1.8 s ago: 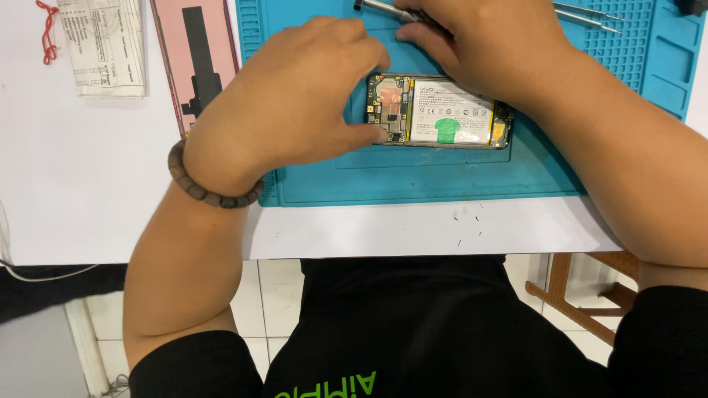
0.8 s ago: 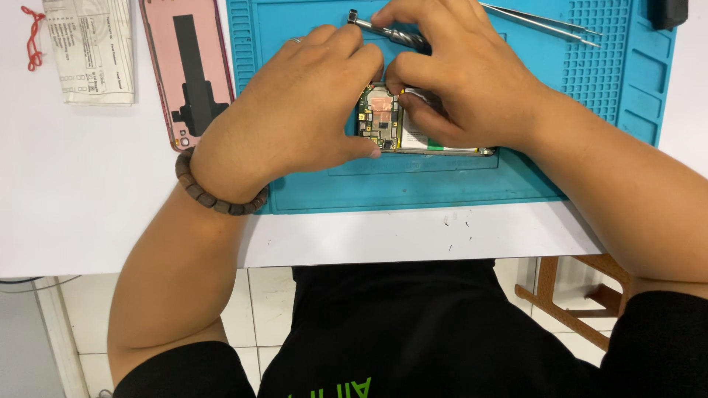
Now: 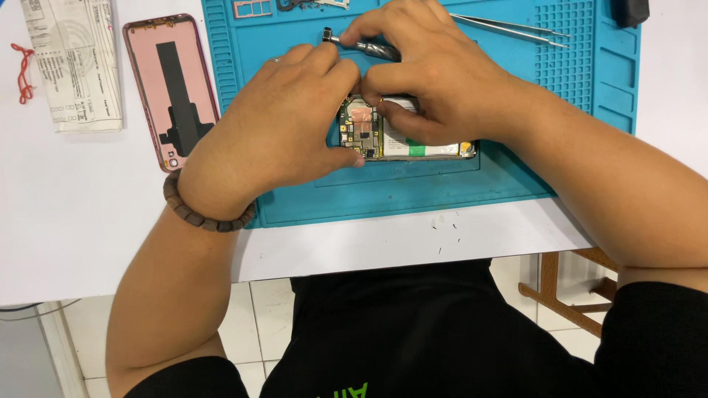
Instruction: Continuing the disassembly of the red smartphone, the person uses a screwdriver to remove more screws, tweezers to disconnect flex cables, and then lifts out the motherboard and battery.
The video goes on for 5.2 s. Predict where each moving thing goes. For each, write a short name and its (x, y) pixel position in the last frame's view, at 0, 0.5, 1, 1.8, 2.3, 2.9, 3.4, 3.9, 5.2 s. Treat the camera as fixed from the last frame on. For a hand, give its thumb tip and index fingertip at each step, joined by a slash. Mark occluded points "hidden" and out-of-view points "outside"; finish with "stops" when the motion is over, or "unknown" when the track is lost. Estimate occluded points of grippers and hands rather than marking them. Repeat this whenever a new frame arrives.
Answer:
opened smartphone with white battery: (409, 132) (407, 132) (406, 131) (406, 130) (405, 130) (403, 132) (402, 132) (401, 133) (393, 128)
left hand: (361, 172)/(343, 110) (362, 173)/(344, 105) (365, 149)/(344, 111) (364, 128)/(345, 102) stops
right hand: (387, 104)/(378, 113) (387, 100)/(381, 108) (388, 101)/(380, 112) (402, 108)/(381, 105) (393, 111)/(383, 115) (382, 110)/(380, 124) (380, 118)/(369, 129) (390, 113)/(374, 126) (389, 127)/(371, 133)

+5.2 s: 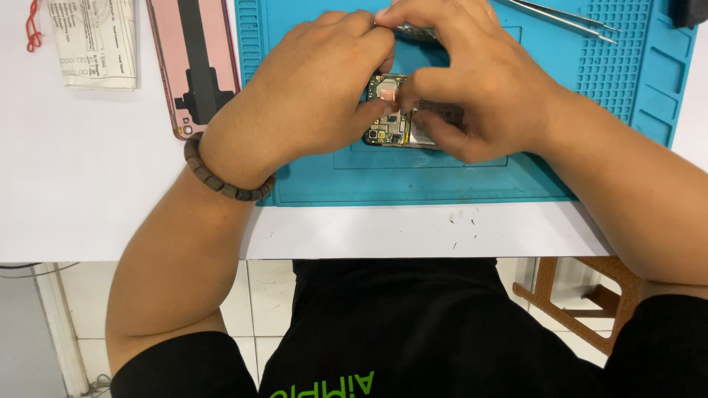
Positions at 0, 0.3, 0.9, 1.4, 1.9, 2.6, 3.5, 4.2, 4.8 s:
opened smartphone with white battery: (426, 113) (420, 114) (431, 114) (433, 117) (426, 114) (433, 99) (427, 104) (431, 112) (431, 111)
right hand: (422, 110)/(403, 116) (407, 116)/(407, 127) (410, 123)/(398, 130) (416, 126)/(411, 139) (413, 127)/(399, 135) (403, 113)/(402, 124) (404, 107)/(395, 119) (413, 122)/(406, 132) (408, 120)/(401, 123)

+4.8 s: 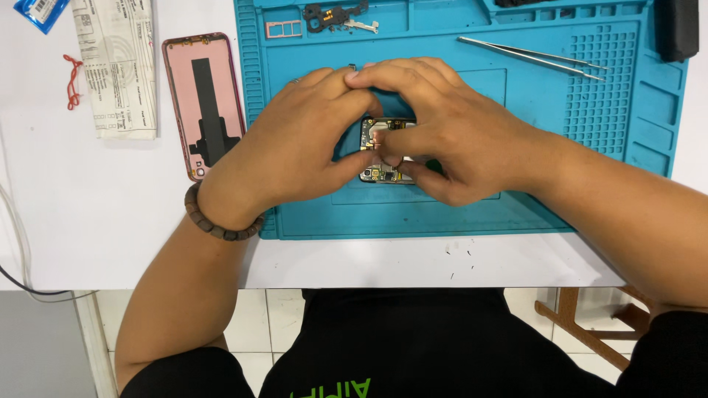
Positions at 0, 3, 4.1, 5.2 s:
opened smartphone with white battery: (412, 158) (430, 173) (412, 159) (422, 141)
left hand: (377, 161)/(373, 131) (375, 166)/(393, 143) (380, 195)/(369, 138) (388, 162)/(403, 65)
right hand: (392, 166)/(386, 168) (558, 192)/(552, 157) (395, 206)/(403, 124) (421, 163)/(432, 90)

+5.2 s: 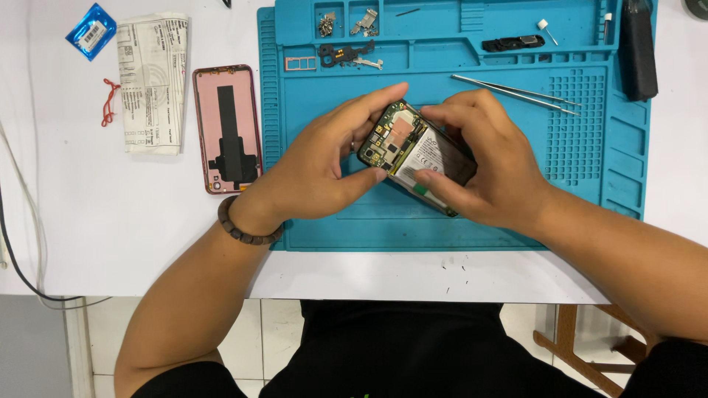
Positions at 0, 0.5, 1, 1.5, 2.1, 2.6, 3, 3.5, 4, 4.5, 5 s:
opened smartphone with white battery: (418, 159) (409, 150) (395, 168) stops
metal tweezers: (515, 93) (509, 91) (530, 60) (533, 93) (531, 91) (531, 99) (533, 103) (531, 103) (531, 92) (533, 89) (537, 101)
left hand: (388, 178)/(403, 95) (365, 145)/(393, 79) (369, 142)/(405, 104) (390, 149)/(405, 105) (391, 152)/(405, 104) (393, 154)/(406, 107) (395, 153)/(405, 106) (396, 155)/(406, 106) (395, 155)/(406, 107) (398, 158)/(408, 109) (400, 159)/(409, 110)
right hand: (418, 181)/(427, 118) (545, 101)/(551, 101) (509, 92)/(525, 72) (472, 123)/(485, 110) (471, 121)/(482, 104) (467, 124)/(484, 105) (466, 127)/(482, 108) (465, 125)/(478, 107) (472, 117)/(477, 104) (476, 113)/(481, 99) (469, 121)/(479, 105)

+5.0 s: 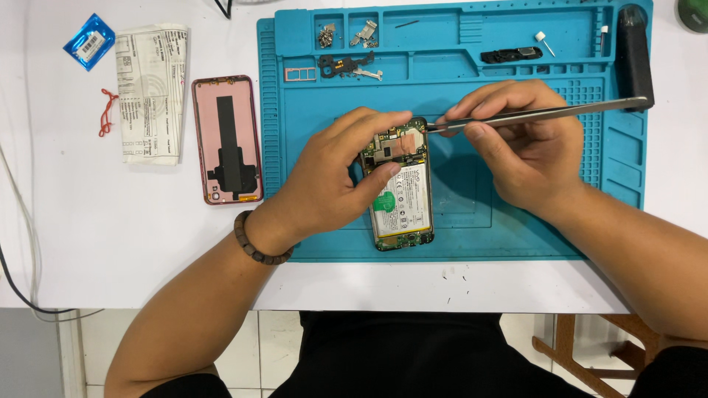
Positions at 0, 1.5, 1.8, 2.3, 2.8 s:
metal tweezers: (539, 115) (535, 140) (569, 127) (444, 171) (454, 155)
left hand: (401, 171)/(410, 122) (402, 172)/(410, 131) (400, 173)/(413, 136) (396, 170)/(406, 139) (388, 161)/(384, 146)
right hand: (470, 133)/(480, 118) (473, 147)/(476, 134) (524, 123)/(496, 128) (428, 190)/(437, 180) (429, 177)/(433, 175)

